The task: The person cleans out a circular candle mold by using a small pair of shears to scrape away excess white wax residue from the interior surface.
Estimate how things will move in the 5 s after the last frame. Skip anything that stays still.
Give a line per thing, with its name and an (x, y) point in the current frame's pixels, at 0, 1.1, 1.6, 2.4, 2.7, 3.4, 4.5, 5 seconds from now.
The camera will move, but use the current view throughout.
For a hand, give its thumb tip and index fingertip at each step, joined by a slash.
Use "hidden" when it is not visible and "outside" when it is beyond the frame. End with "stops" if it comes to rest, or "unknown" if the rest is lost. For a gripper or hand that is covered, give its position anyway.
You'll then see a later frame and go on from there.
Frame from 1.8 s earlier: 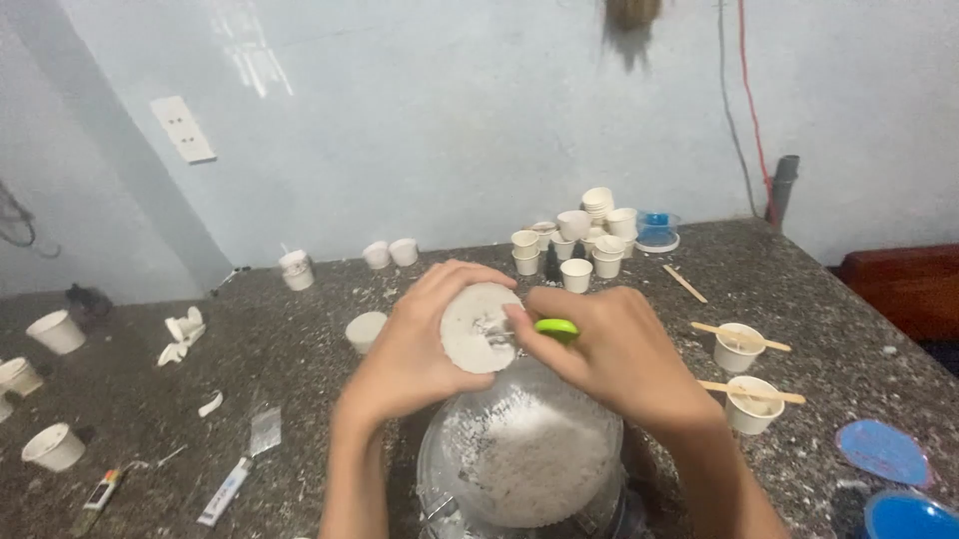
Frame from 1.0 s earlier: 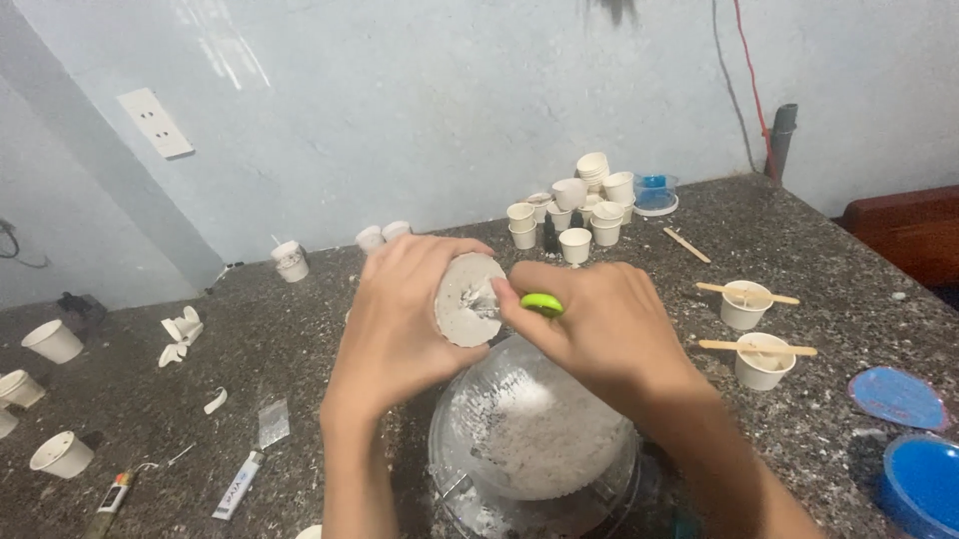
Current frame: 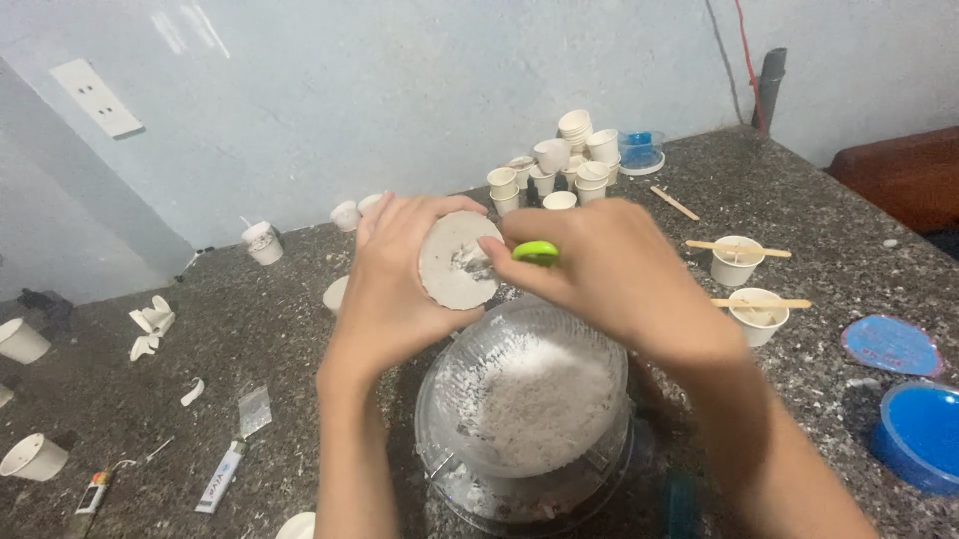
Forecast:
round white wax candle block: (460, 260) (443, 239) (442, 230) (476, 245) (474, 250) (472, 252) (504, 276) (466, 261)
green-handled scissors: (521, 253) (515, 236) (505, 235) (575, 230) (579, 237) (611, 233) (627, 219) (597, 220)
left hand: (481, 300)/(482, 220) (458, 250)/(457, 201) (463, 205)/(435, 171) (532, 302)/(487, 196) (526, 290)/(495, 204) (521, 296)/(486, 195) (514, 290)/(536, 244) (517, 324)/(487, 205)
right hand: (489, 256)/(501, 270) (500, 235)/(540, 263) (499, 215)/(508, 243) (528, 233)/(580, 265) (540, 238)/(555, 251) (573, 216)/(597, 249) (572, 208)/(620, 268) (543, 203)/(604, 267)

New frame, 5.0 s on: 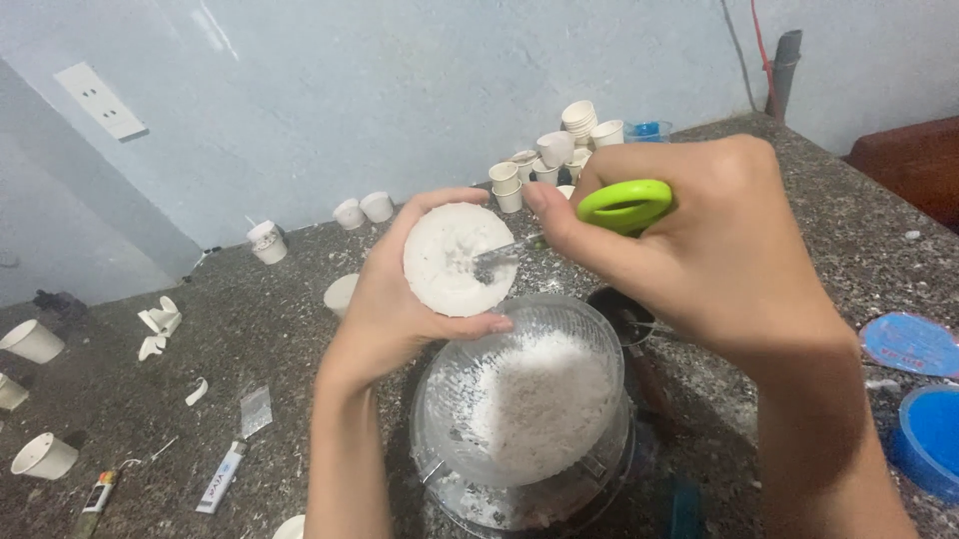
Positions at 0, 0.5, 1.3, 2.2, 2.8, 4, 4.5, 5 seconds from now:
round white wax candle block: (460, 259) (451, 248) (438, 241) (458, 246) (463, 247) (461, 252) (526, 258) (508, 257)
green-handled scissors: (590, 214) (557, 224) (572, 221) (562, 232) (541, 239) (527, 244) (604, 221) (652, 207)
left hand: (512, 323)/(482, 201) (499, 293)/(464, 194) (479, 270)/(451, 185) (495, 287)/(473, 196) (499, 294)/(473, 202) (509, 285)/(481, 205) (548, 320)/(538, 213) (532, 324)/(524, 210)
right hand: (534, 198)/(599, 263) (511, 206)/(565, 255) (526, 199)/(563, 247) (530, 203)/(560, 255) (512, 208)/(557, 265) (501, 216)/(529, 263) unknown

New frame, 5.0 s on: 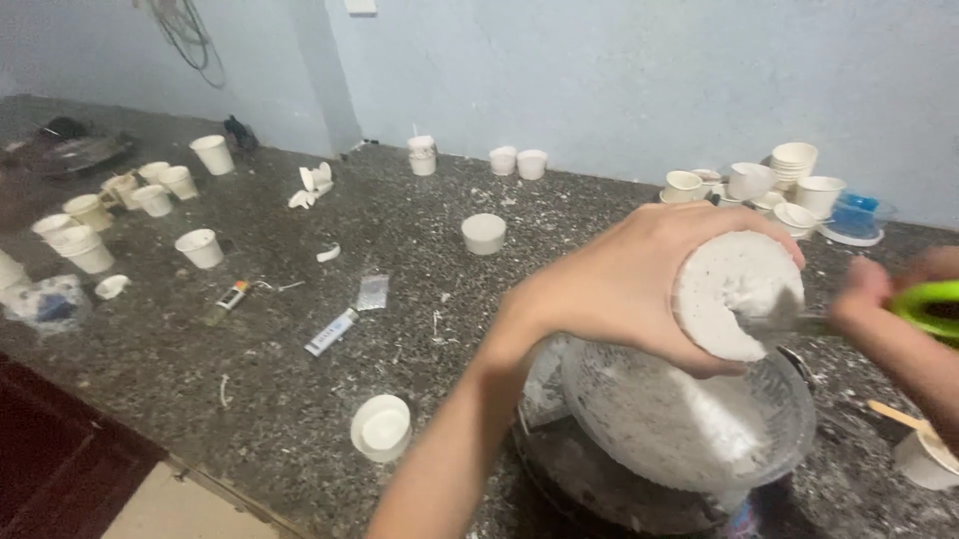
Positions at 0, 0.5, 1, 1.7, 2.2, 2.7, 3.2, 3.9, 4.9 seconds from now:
round white wax candle block: (740, 293) (724, 285) (720, 293) (712, 292) (696, 285) (692, 282) (698, 290) (683, 290) (678, 303)
green-handled scissors: (902, 308) (901, 311) (904, 291) (788, 285) (809, 279) (889, 306) (868, 304) (862, 347) (828, 345)
left hand: (731, 371)/(791, 255) (708, 357)/(776, 247) (708, 366)/(772, 260) (711, 359)/(771, 274) (691, 347)/(755, 268) (681, 344)/(737, 259) (682, 345)/(753, 264) (678, 341)/(735, 264) (670, 345)/(732, 277)
right hand: (857, 294)/(913, 319) (840, 273)/(895, 349) (849, 258)/(915, 346) (750, 270)/(797, 313) (761, 260)/(795, 331) (841, 269)/(848, 341) (832, 271)/(828, 327) (809, 325)/(838, 372) (788, 318)/(812, 369)

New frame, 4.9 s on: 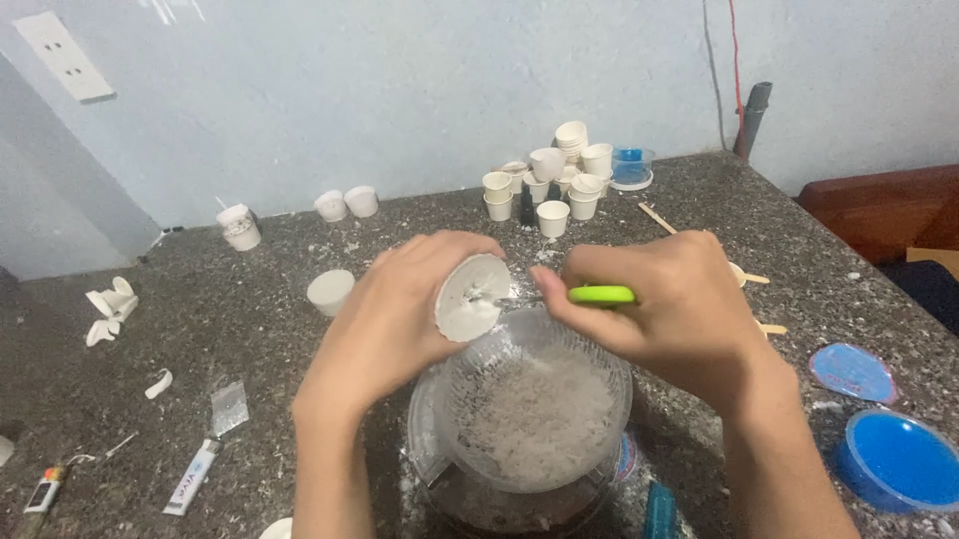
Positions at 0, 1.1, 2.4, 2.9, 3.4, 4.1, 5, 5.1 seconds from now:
round white wax candle block: (472, 298) (470, 287) (495, 309) (494, 304) (480, 299) (491, 289) stops
green-handled scissors: (577, 295) (596, 286) (548, 296) (552, 285) (566, 278) (551, 276) (644, 283) (701, 305)
left hand: (482, 337)/(503, 260) (486, 339)/(495, 251) (512, 371)/(529, 280) (508, 372)/(519, 267) (491, 358)/(509, 270) (507, 339)/(529, 255) (505, 344)/(521, 233) (511, 344)/(524, 238)
right hand: (542, 285)/(577, 318) (563, 265)/(578, 316) (534, 277)/(556, 303) (539, 272)/(556, 296) (552, 252)/(555, 287) (540, 255)/(564, 301) (634, 240)/(632, 281) (704, 238)/(692, 273)

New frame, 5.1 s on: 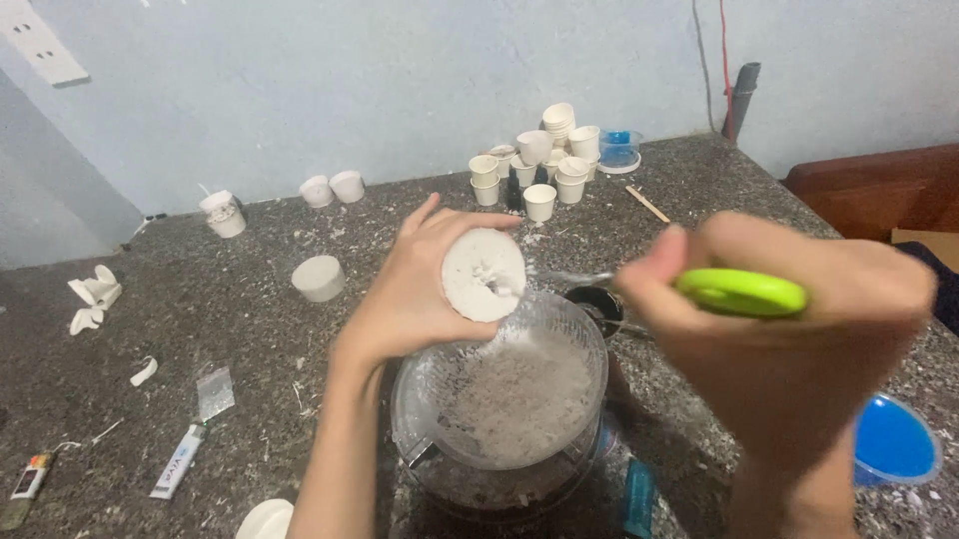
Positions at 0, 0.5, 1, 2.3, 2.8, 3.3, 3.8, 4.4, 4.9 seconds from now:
round white wax candle block: (484, 274) (490, 293) (487, 290) (501, 292) (482, 267) (478, 274) (476, 274) (469, 233) (465, 240)
green-handled scissors: (689, 289) (539, 276) (533, 271) (581, 249) (609, 225) (564, 248) (550, 232) (541, 224) (583, 239)
left hand: (502, 331)/(513, 224) (508, 351)/(533, 242) (509, 343)/(531, 255) (515, 350)/(551, 236) (504, 325)/(519, 204) (493, 332)/(517, 203) (487, 329)/(521, 186) (510, 265)/(466, 131) (501, 284)/(472, 139)
right hand: (693, 222)/(681, 257) (527, 258)/(522, 270) (513, 252)/(527, 283) (586, 211)/(608, 250) (580, 203)/(604, 258) (538, 237)/(552, 277) (555, 210)/(585, 235) (540, 198)/(582, 211) (554, 202)/(569, 259)

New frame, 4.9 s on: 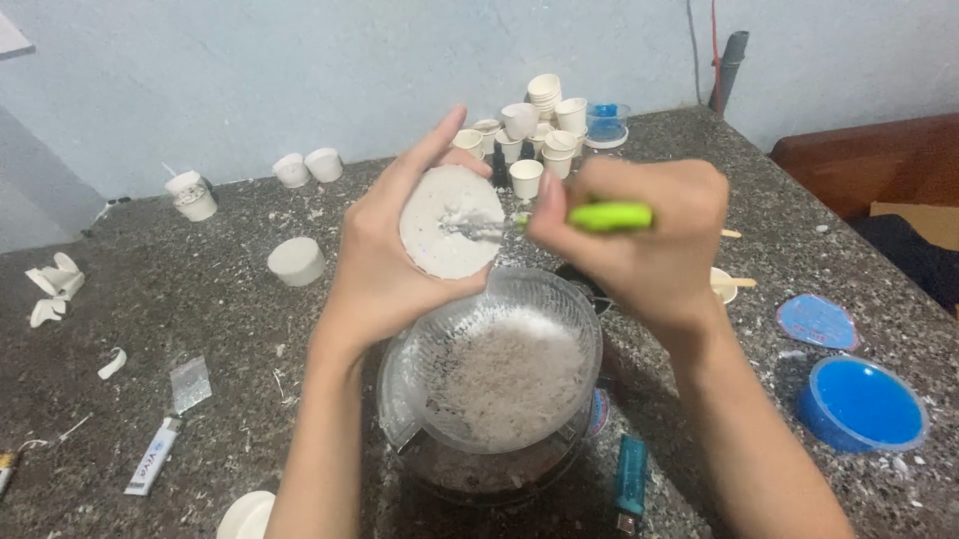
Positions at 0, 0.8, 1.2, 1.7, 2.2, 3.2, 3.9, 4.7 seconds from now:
round white wax candle block: (451, 222) (444, 224) (445, 223) (456, 229) (458, 240) (458, 249) (447, 230) (460, 236)
green-handled scissors: (575, 219) (542, 200) (546, 201) (628, 205) (581, 221) (575, 207) (598, 217) (592, 221)
left hand: (490, 267)/(457, 111) (504, 254)/(433, 100) (507, 264)/(411, 106) (494, 285)/(440, 117) (492, 298)/(460, 134) (500, 299)/(458, 131) (484, 290)/(447, 122) (496, 269)/(474, 133)
right hand: (544, 180)/(561, 239) (534, 148)/(583, 196) (540, 136)/(600, 201) (581, 158)/(600, 230) (545, 195)/(577, 250) (582, 151)/(612, 212) (623, 156)/(645, 230) (569, 195)/(588, 254)

